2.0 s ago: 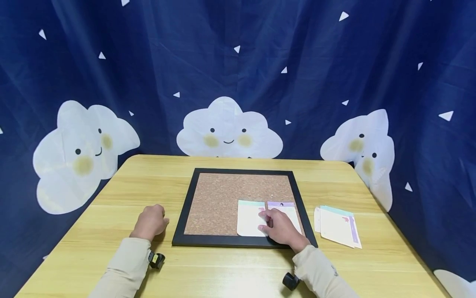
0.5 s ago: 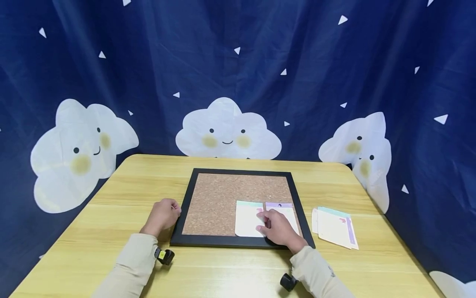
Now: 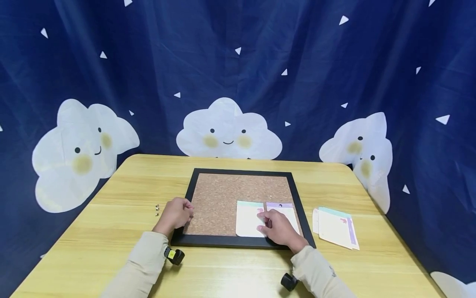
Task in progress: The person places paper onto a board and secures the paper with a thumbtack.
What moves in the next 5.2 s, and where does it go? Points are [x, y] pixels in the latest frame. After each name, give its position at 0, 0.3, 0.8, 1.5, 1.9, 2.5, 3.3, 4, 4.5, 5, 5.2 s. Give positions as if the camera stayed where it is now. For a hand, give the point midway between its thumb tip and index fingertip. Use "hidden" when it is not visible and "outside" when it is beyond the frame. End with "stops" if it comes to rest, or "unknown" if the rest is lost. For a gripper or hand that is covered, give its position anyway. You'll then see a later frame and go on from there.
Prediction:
small metal thumbtack: hidden [196, 206] [201, 204] [216, 205] [224, 205] [230, 203] [236, 201] [245, 202] [248, 204] hidden hidden
left hand: [190, 212] [194, 211] [201, 210] [213, 207] [221, 207] [230, 205] [236, 204] [244, 205] [248, 205] stops

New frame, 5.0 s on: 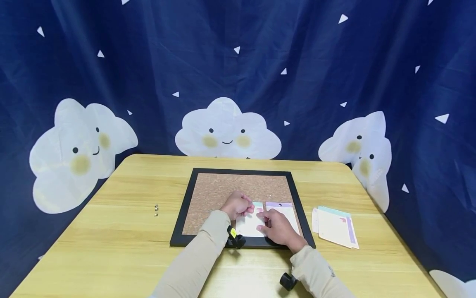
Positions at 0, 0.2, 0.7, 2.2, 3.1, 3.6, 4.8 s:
left hand: [251, 205] [251, 205] [251, 206] [249, 207] [248, 209] [248, 210] [228, 204]
right hand: [257, 224] [256, 223] [257, 224] [256, 224] [256, 224] [257, 224] [268, 218]

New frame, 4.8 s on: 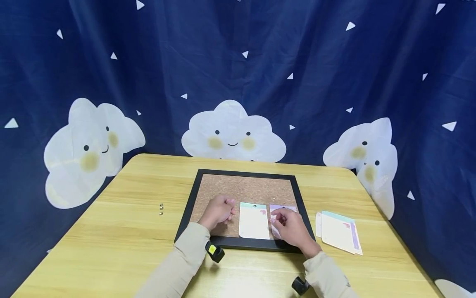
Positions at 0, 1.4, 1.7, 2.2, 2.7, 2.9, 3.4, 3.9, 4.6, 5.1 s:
white note paper with green header: [338, 232] [336, 229] [337, 229] [337, 229] [339, 229] [343, 228] [341, 225] [338, 221] [327, 215] [323, 207]
left hand: [232, 205] [194, 219] [189, 219] [187, 221] [187, 224] stops
right hand: [271, 220] [337, 224] [343, 229] [344, 233] [350, 228] [353, 227] [355, 225] [354, 221] [342, 215] [340, 209]

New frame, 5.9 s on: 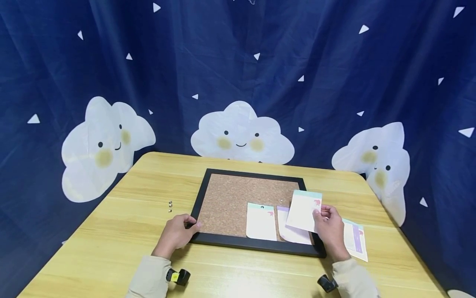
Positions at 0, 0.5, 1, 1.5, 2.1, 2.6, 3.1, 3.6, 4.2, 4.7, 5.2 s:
white note paper with green header: [304, 211] [290, 211] [276, 211] [265, 211] [256, 210] [247, 209] [239, 211] [231, 213] [225, 216] stops
right hand: [318, 210] [303, 209] [287, 209] [275, 208] [266, 207] [258, 205] [247, 210] [238, 213] [232, 216] [230, 219] [230, 221]

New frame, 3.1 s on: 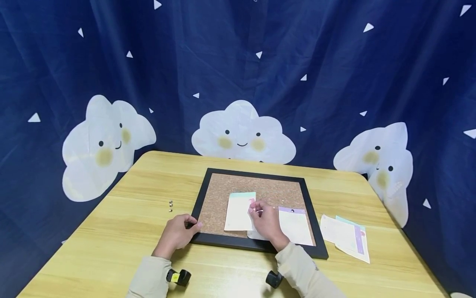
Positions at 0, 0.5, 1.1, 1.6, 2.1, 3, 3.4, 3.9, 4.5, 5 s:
white note paper with green header: [240, 211] [232, 213] [226, 216] stops
left hand: [196, 225] [196, 225] [196, 225] [197, 225] [196, 224] [180, 214] [178, 215] [175, 214] stops
right hand: [249, 210] [239, 213] [233, 216] [231, 219] [231, 221] stops

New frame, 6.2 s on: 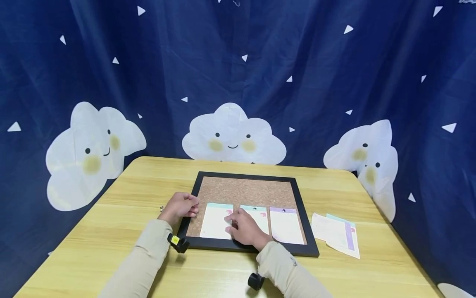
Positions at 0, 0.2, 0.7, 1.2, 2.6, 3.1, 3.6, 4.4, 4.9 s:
small metal thumbtack: [196, 199] [200, 199] [207, 199] [212, 201] [219, 206] stops
left hand: [196, 202] [199, 197] [204, 196] [209, 199] [217, 208] stops

